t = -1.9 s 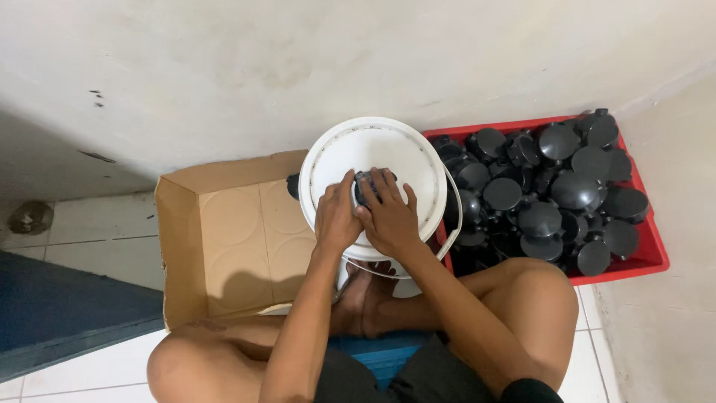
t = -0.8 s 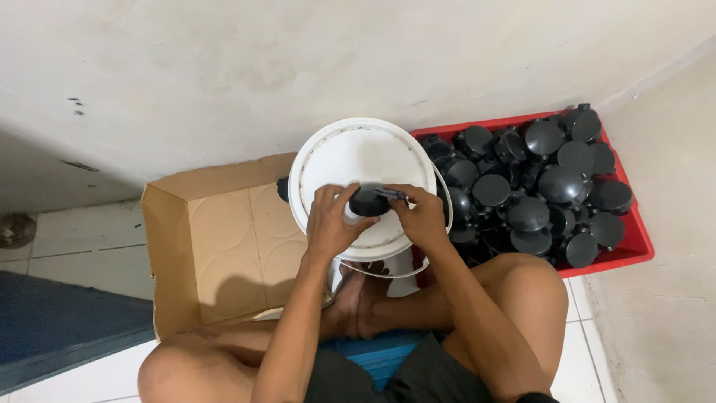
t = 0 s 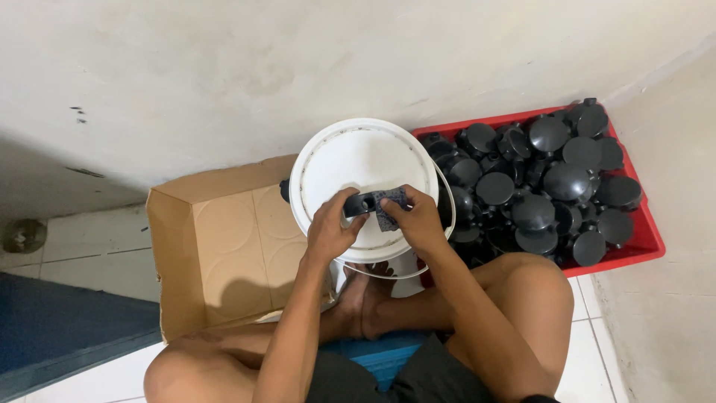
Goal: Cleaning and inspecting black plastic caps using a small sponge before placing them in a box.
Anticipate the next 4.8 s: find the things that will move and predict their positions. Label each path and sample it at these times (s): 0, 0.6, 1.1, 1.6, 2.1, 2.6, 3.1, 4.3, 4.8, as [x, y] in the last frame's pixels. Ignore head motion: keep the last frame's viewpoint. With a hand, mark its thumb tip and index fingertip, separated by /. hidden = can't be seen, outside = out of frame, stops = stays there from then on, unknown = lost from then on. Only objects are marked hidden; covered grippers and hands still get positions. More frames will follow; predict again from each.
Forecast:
small patterned gray sponge: [389, 207] [379, 205] [379, 209] [388, 203] [391, 200] [382, 208] [384, 200] [396, 194] [398, 203]
right hand: [384, 203]/[387, 203] [368, 200]/[390, 205] [371, 208]/[394, 214] [381, 200]/[399, 206] [385, 197]/[401, 200] [377, 204]/[385, 213] [375, 193]/[382, 205] [389, 192]/[396, 192] [390, 200]/[397, 199]

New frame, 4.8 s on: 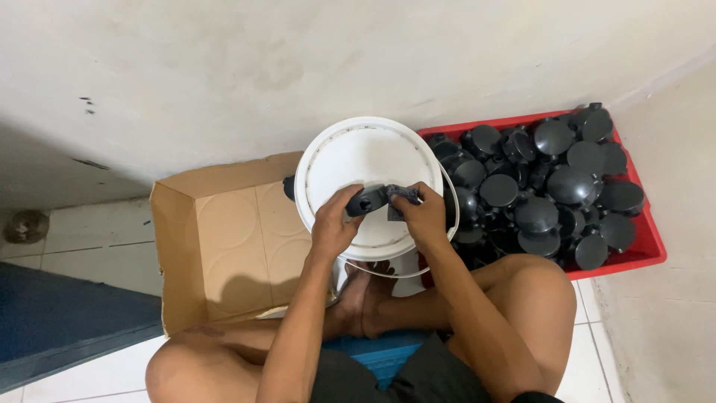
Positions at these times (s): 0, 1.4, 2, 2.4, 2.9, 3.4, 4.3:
small patterned gray sponge: [402, 200] [405, 207] [403, 206] [406, 201] [376, 220] [386, 217] [401, 200]
left hand: [363, 212]/[362, 186] [359, 218]/[367, 194] [356, 217]/[362, 191] [352, 208]/[350, 187] [359, 208]/[360, 186] [350, 207]/[363, 187] [366, 213]/[354, 201]
right hand: [394, 198]/[401, 197] [397, 214]/[389, 208] [414, 204]/[399, 207] [398, 200]/[400, 197] [383, 222]/[373, 211] [385, 212]/[381, 215] [404, 198]/[397, 185]

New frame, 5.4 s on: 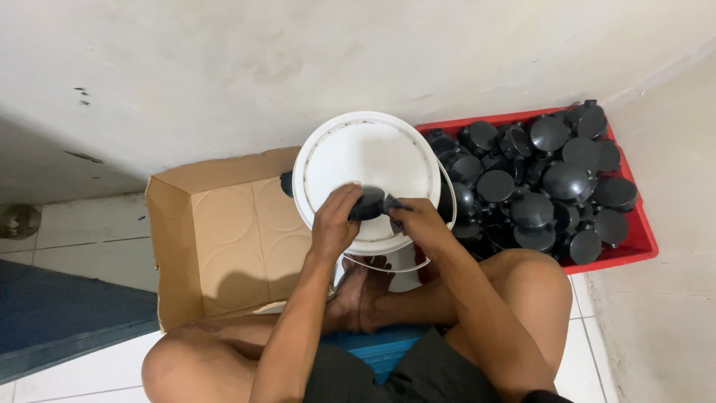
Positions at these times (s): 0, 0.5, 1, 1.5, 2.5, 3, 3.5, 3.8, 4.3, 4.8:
round black plastic cap: [368, 203] [365, 203] [363, 205] [364, 205] [363, 196] [353, 199] [361, 195] [361, 195] [354, 200] [369, 195]
small patterned gray sponge: [395, 210] [396, 201] [382, 195] [385, 194] [397, 187] [368, 187] [382, 184] [382, 187] [370, 188] [393, 190]
left hand: [362, 208]/[362, 192] [371, 209]/[362, 191] [369, 213]/[366, 192] [369, 209]/[364, 190] [369, 209]/[351, 189] [365, 207]/[354, 185] [369, 207]/[353, 186] [370, 208]/[353, 186] [370, 209]/[355, 187] [371, 201]/[350, 166]
right hand: [393, 212]/[388, 215] [387, 198]/[389, 197] [370, 195]/[390, 195] [375, 189]/[393, 194] [398, 188]/[398, 176] [378, 200]/[369, 185] [389, 200]/[383, 177] [390, 200]/[379, 180] [381, 200]/[368, 184] [398, 200]/[387, 181]

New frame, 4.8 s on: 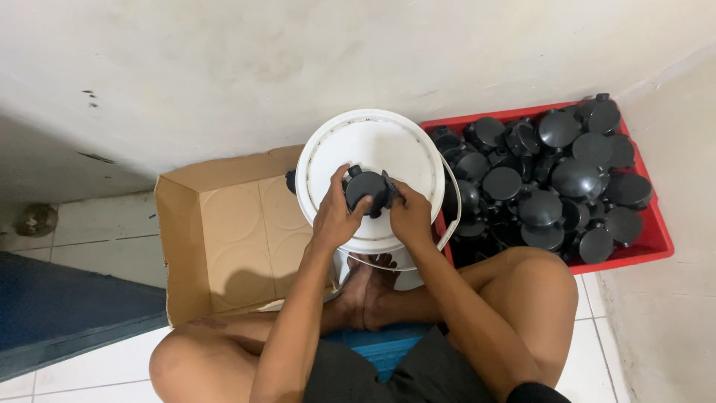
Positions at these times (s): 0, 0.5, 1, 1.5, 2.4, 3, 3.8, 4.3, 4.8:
small patterned gray sponge: [392, 188] [394, 177] [376, 185] [384, 190] [373, 194] [375, 195] [363, 195] [372, 192] [372, 192]
left hand: [368, 198]/[347, 164] [386, 221]/[357, 174] [368, 220]/[354, 177] [366, 213]/[349, 175] [365, 216]/[351, 173] [369, 215]/[353, 173] [365, 218]/[351, 168] [475, 256]/[457, 219] [465, 263]/[452, 259]
right hand: [397, 198]/[386, 179] [408, 193]/[397, 172] [359, 219]/[363, 185] [362, 221]/[371, 187] [352, 228]/[362, 194] [352, 226]/[364, 194] [356, 221]/[364, 186] [546, 210]/[589, 167] [537, 271]/[577, 279]

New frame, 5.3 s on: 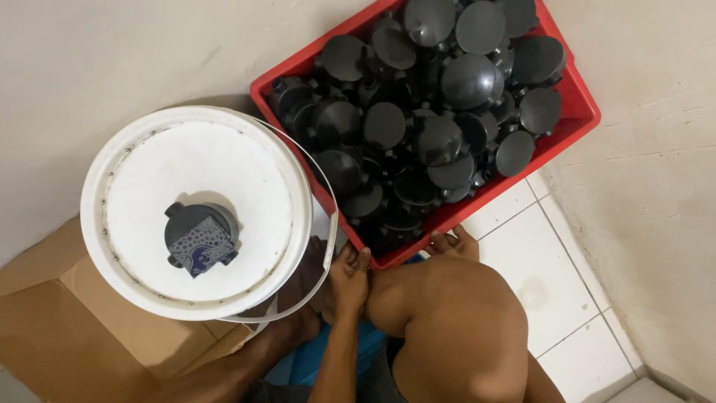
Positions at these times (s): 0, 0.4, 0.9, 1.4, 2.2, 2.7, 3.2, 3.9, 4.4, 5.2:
round black plastic cap: [200, 236] [200, 236] [200, 236] [200, 236] [200, 236] [200, 236] [197, 236] [209, 225] stops
small patterned gray sponge: [202, 247] [202, 247] [202, 247] [202, 247] [202, 247] [202, 247] [198, 249] [209, 233] [200, 235] [217, 232]
left hand: [367, 248]/[359, 234] [353, 230]/[337, 222] [332, 208]/[315, 202] [331, 209]/[325, 192] [338, 300]/[347, 300] [134, 388]/[128, 340] [203, 292]/[117, 241] [211, 284]/[133, 234] [204, 281]/[116, 238] [207, 288]/[153, 236]
right hand: [431, 235]/[438, 223] [447, 218]/[448, 211] [530, 161]/[514, 176] [535, 154]/[519, 167] [466, 198]/[494, 183] [226, 251]/[216, 232] [189, 318]/[158, 287] [188, 324]/[177, 274] [180, 321]/[170, 271] [190, 312]/[190, 262]

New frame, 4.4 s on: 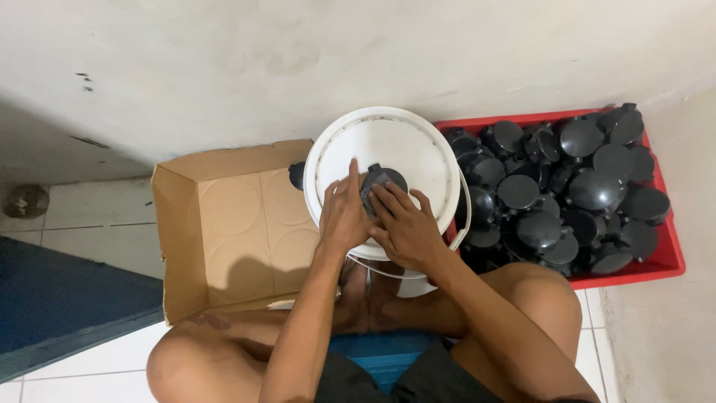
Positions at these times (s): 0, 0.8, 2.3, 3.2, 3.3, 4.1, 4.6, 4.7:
small patterned gray sponge: [380, 190] [392, 194] [428, 189] [398, 175] [392, 190] [423, 194] [411, 194] [409, 192]
left hand: [375, 219]/[353, 161] [377, 224]/[368, 172] [387, 197]/[378, 169] [372, 179]/[402, 188] [364, 182]/[393, 189] [381, 175]/[386, 202] [363, 197]/[354, 178] [357, 197]/[351, 174]
right hand: [367, 230]/[372, 197] [376, 228]/[388, 198] [433, 195]/[427, 180] [397, 191]/[386, 174] [388, 209]/[376, 194] [401, 199]/[404, 171] [396, 198]/[407, 173] [393, 199]/[404, 173]

